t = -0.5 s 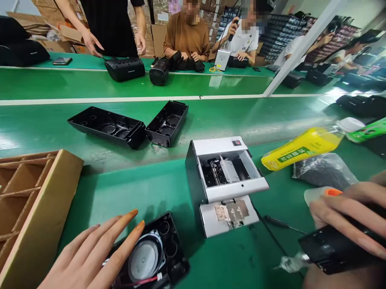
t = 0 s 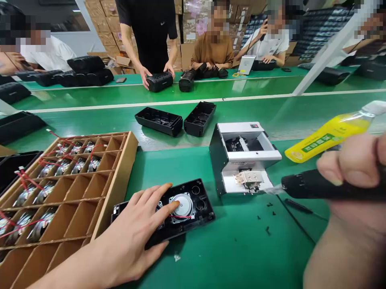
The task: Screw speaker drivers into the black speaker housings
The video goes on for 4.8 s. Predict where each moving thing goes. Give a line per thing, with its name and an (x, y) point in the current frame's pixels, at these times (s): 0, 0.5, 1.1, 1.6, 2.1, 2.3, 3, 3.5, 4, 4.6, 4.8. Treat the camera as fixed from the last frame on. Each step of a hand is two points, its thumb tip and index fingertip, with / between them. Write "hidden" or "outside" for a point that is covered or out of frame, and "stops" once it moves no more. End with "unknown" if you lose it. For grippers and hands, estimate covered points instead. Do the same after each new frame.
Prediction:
black electric screwdriver: hidden hidden outside hidden hidden (195, 204) (185, 190) (180, 202) (188, 199) (210, 202) (199, 204)
black speaker housing with two silver drivers: (164, 214) (184, 222) (191, 233) (190, 235) (190, 236) (193, 236) (193, 234) (192, 234) (193, 234) (191, 235) (195, 234)
left hand: (161, 231)/(181, 205) (180, 245)/(197, 220) (185, 260)/(203, 222) (162, 279)/(179, 229) (165, 278)/(183, 235) outside/(196, 231) (185, 277)/(202, 230) (186, 266)/(202, 230) (183, 274)/(201, 232) (200, 252)/(189, 217) (203, 256)/(189, 219)

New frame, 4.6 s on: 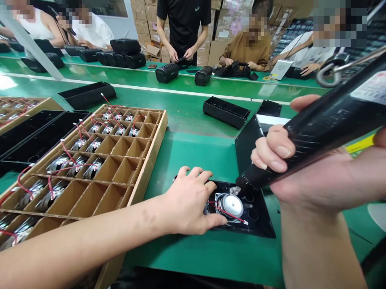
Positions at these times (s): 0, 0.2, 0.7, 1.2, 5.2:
black electric screwdriver: (323, 128) (310, 130) (271, 139) (269, 140) hidden
left hand: (227, 220)/(214, 192) (230, 223)/(214, 193) (224, 213)/(212, 201) (224, 211)/(211, 203) (237, 221)/(234, 220)

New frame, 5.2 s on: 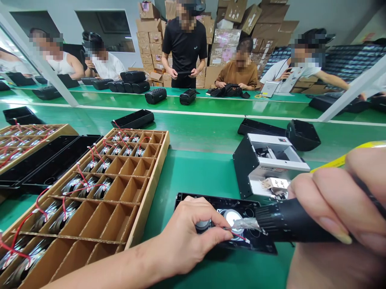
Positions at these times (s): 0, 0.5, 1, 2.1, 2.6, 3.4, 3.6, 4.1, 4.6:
black electric screwdriver: hidden hidden (277, 167) (245, 166) (253, 164) outside outside outside (287, 141)
left hand: (234, 236)/(231, 236) (229, 242)/(228, 228) (241, 239)/(214, 201) (242, 232)/(213, 206) (240, 235)/(213, 204) (202, 249)/(210, 202) (208, 246)/(209, 213) (184, 238)/(205, 219) (184, 238)/(205, 221)

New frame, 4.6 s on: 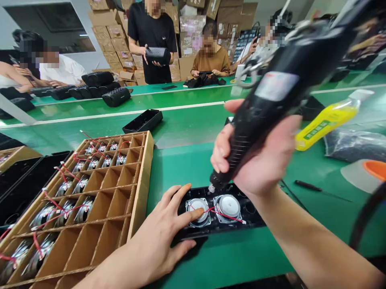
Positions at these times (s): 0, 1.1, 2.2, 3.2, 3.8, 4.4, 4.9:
black electric screwdriver: (261, 112) (219, 142) outside (274, 127) (184, 141) (175, 147) (179, 156)
left hand: (185, 236)/(203, 213) (188, 233)/(204, 211) (183, 226)/(203, 208) (175, 242)/(197, 212) (185, 249)/(199, 211) stops
right hand: (325, 100)/(230, 105) (233, 145)/(199, 141) unknown

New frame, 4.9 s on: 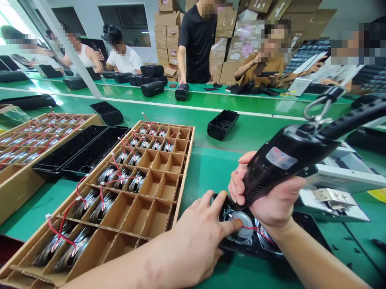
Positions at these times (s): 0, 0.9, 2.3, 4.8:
black speaker housing with two silver drivers: (256, 230) (255, 228) (250, 213) (249, 211)
left hand: (226, 258)/(242, 222) (226, 236)/(261, 220) (249, 239)/(266, 216) (252, 238)/(266, 215)

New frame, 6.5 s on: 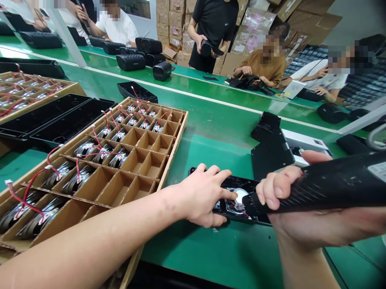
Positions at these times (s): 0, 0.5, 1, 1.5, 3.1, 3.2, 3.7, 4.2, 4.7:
black electric screwdriver: (332, 185) (328, 183) (329, 187) (322, 197) hidden hidden (356, 172) (342, 169) (321, 183)
left hand: (225, 222)/(236, 198) (225, 222)/(236, 197) (227, 222)/(237, 199) (228, 221)/(236, 200) (195, 214)/(218, 200) (196, 215)/(217, 201) (198, 216)/(217, 201) stops
right hand: outside/(308, 155) outside/(312, 156) outside/(300, 161) (379, 223)/(282, 176) unknown

